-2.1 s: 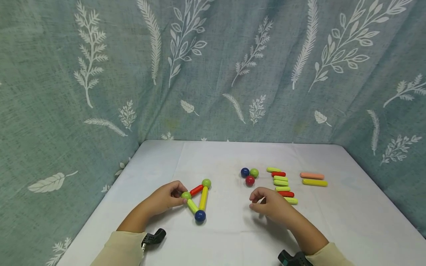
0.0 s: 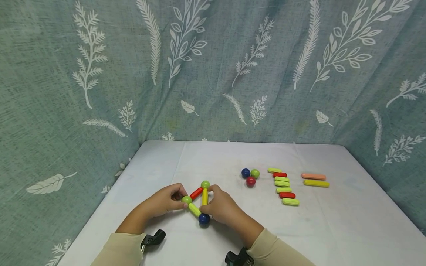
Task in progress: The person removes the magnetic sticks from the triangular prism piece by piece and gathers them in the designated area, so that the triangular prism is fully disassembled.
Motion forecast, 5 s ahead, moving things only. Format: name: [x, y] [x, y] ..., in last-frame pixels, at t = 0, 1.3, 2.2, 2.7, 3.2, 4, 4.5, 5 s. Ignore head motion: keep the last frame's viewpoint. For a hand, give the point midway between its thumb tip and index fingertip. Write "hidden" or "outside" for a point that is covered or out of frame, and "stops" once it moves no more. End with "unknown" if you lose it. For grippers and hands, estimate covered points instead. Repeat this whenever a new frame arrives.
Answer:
long yellow magnetic stick: [205, 199] [210, 197] [222, 191] [221, 191] [221, 192] [224, 194] [233, 191] [248, 185]
right hand: [195, 199] [201, 198] [217, 191] [217, 192] [217, 193] [221, 194] [230, 190] [245, 184]

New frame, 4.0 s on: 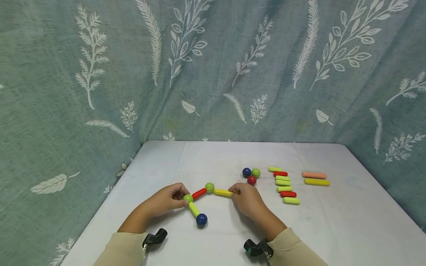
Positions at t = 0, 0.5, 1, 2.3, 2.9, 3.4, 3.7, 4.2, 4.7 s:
long yellow magnetic stick: [225, 193] [234, 189] [248, 183] [298, 180] [316, 184] [319, 186] stops
dark blue ball: [202, 219] [201, 219] [202, 219] [202, 219] [202, 219] [202, 219] [202, 219] [202, 219] [209, 215]
right hand: [222, 193] [230, 189] [245, 183] [295, 178] [315, 183] [319, 185] [320, 186] [323, 185] [313, 176]

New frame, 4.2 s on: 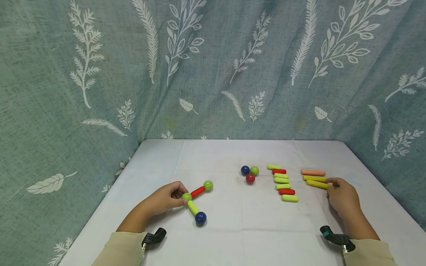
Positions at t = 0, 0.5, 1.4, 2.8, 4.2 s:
dark blue ball: [200, 218] [207, 213] [208, 211] [208, 211] [211, 207]
right hand: [322, 183] [312, 174] [243, 193] [196, 211] [199, 207]

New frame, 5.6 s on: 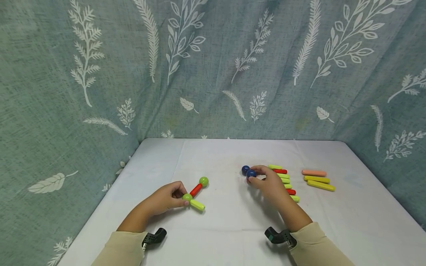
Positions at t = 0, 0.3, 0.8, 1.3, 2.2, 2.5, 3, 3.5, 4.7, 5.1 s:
dark blue ball: [252, 175] [260, 175] [260, 179] [258, 180] stops
short lime magnetic stick: [197, 205] [197, 205] [197, 205] [198, 206] [198, 207] [201, 210] [205, 212] [205, 216] [209, 213] [211, 215]
short red magnetic stick: [196, 190] [196, 190] [196, 190] [196, 190] [196, 192] [194, 195] [195, 198] [192, 204] [193, 208] [192, 208]
green ball: [187, 198] [187, 198] [187, 198] [188, 198] [188, 200] [188, 206] [191, 210] [191, 218] [197, 221] [197, 221]
green ball: [204, 182] [204, 182] [204, 181] [204, 181] [204, 183] [199, 185] [198, 186] [192, 193] [188, 196] [189, 197]
right hand: [241, 173] [250, 172] [251, 177] [250, 178] [226, 184] [212, 198] [200, 213] [201, 216] [204, 212] [204, 214]

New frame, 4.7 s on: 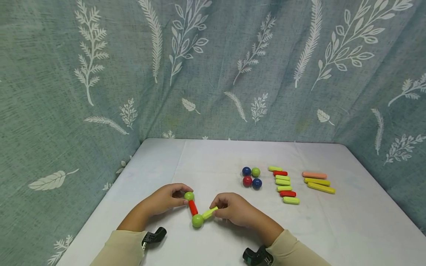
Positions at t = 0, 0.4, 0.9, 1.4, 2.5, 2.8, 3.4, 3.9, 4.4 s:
short lime magnetic stick: [210, 213] [211, 215] [213, 213] [226, 202] [272, 196] [282, 196] [288, 200] stops
green ball: [198, 220] [197, 221] [198, 221] [198, 220] [208, 213] [209, 211] stops
right hand: [204, 212] [205, 214] [206, 212] [219, 200] [265, 195] [275, 195] [283, 200] [282, 204] [280, 201]

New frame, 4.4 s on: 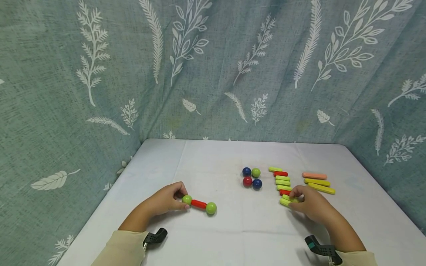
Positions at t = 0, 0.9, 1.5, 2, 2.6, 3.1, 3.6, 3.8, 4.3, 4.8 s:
green ball: [211, 208] [213, 205] [213, 205] [213, 204] [213, 205] [215, 205] [225, 201] [232, 200] [251, 194] [258, 192]
right hand: [280, 201] [238, 214] [219, 214] [203, 205] [200, 206] [203, 206] [214, 202] [221, 200] [241, 195] [249, 192]

